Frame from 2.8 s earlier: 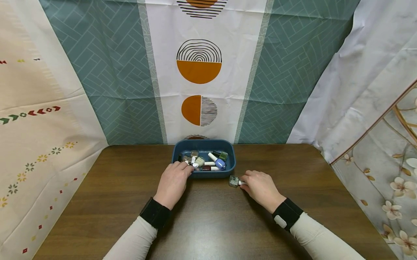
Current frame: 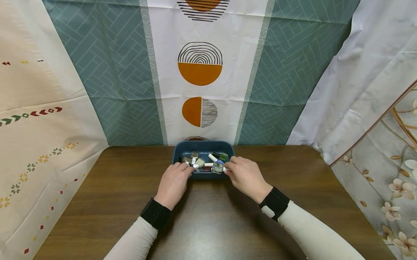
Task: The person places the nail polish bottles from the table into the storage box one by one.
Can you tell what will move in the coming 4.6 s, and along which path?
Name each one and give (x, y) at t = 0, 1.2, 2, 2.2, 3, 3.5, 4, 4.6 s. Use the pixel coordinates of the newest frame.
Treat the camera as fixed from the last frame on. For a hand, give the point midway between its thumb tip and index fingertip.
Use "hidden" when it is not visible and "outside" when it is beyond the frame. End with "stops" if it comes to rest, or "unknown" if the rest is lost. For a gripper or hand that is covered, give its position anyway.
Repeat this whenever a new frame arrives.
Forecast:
clear glitter nail polish bottle with white cap: (220, 168) (211, 165) (210, 166) (210, 166) (210, 166) (210, 166) (210, 166) hidden
right hand: (224, 171) (215, 167) stops

